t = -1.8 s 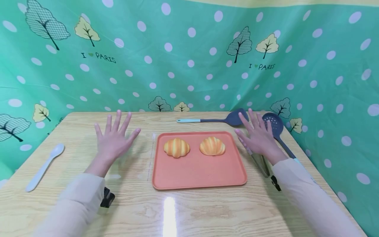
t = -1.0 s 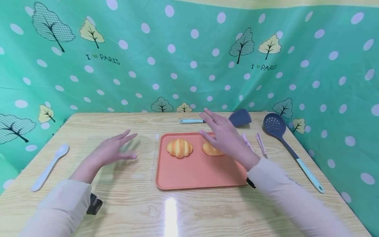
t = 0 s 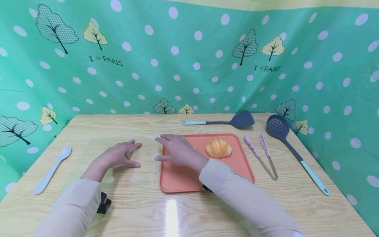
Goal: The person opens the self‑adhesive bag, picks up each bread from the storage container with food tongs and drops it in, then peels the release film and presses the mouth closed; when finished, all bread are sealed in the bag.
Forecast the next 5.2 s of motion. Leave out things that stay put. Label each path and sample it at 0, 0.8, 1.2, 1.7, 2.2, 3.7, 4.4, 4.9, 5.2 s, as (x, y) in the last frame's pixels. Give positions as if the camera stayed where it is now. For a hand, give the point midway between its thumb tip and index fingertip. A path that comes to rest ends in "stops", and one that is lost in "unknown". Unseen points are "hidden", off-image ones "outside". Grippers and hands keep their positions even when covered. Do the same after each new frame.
right hand: (152, 149) (147, 158) (147, 159) (150, 163) (150, 164) (151, 165) (150, 164) (150, 162) (149, 160)

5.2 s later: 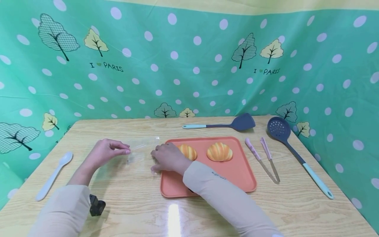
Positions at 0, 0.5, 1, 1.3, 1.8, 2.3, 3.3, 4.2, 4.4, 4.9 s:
pink-tipped food tongs: (265, 160) (265, 160) (265, 160) (265, 160) (265, 160) (265, 160) (266, 160) (266, 159) (267, 158) (265, 144)
right hand: (150, 164) (156, 150) (184, 142) (203, 139) (232, 139) (255, 144) (262, 155) (263, 160) (263, 159) (263, 144)

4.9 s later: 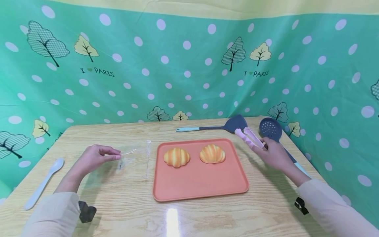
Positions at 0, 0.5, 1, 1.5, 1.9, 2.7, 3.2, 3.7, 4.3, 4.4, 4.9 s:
golden striped croissant: (212, 155) (212, 155) (212, 155) (212, 155) (212, 155) (212, 155) (213, 154) (214, 155) (200, 145) (194, 145) (162, 150)
pink-tipped food tongs: (255, 144) (250, 141) (244, 147) (236, 147) (235, 147) (234, 148) (233, 149) (235, 152) (223, 144) (216, 144) (182, 147)
right hand: (254, 145) (248, 144) (240, 149) (231, 149) (228, 149) (226, 151) (227, 152) (228, 154) (216, 146) (210, 146) (178, 152)

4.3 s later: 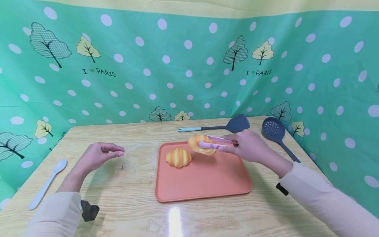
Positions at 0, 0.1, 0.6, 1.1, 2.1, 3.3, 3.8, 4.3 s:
clear self-adhesive plastic bag: (124, 163) (124, 163) (123, 163) (122, 162) (118, 162) (115, 162) (119, 161) (119, 162)
golden striped croissant: (202, 145) (195, 145) (164, 150) (150, 152) (123, 159) (110, 167) stops
pink-tipped food tongs: (224, 144) (218, 144) (185, 147) (168, 148) (142, 152) (125, 158) (133, 155) (147, 148)
left hand: (120, 153) (120, 153) (119, 152) (117, 149) (118, 146) (118, 147) (114, 148) (114, 148)
right hand: (218, 146) (212, 146) (180, 152) (163, 153) (137, 155) (122, 164) (127, 157) (140, 150)

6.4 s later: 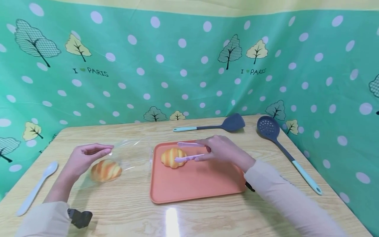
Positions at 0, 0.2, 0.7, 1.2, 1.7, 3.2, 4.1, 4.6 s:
golden striped croissant: (174, 158) (174, 158) (174, 158) (174, 158) (174, 158) (140, 152) (131, 155) (122, 152)
pink-tipped food tongs: (200, 151) (200, 151) (199, 152) (198, 153) (197, 154) (161, 148) (152, 150) (144, 149)
right hand: (193, 153) (194, 153) (193, 155) (192, 156) (191, 157) (156, 150) (145, 154) (138, 151)

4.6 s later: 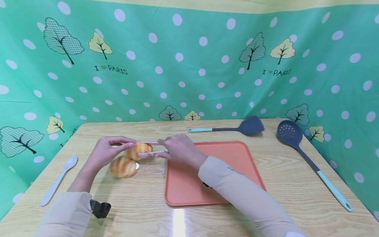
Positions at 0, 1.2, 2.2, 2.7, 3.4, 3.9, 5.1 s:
pink-tipped food tongs: (160, 148) (155, 147) (151, 146) (152, 147) (156, 147) (175, 144) (224, 136)
right hand: (154, 151) (151, 150) (146, 150) (147, 152) (151, 150) (168, 147) (218, 135)

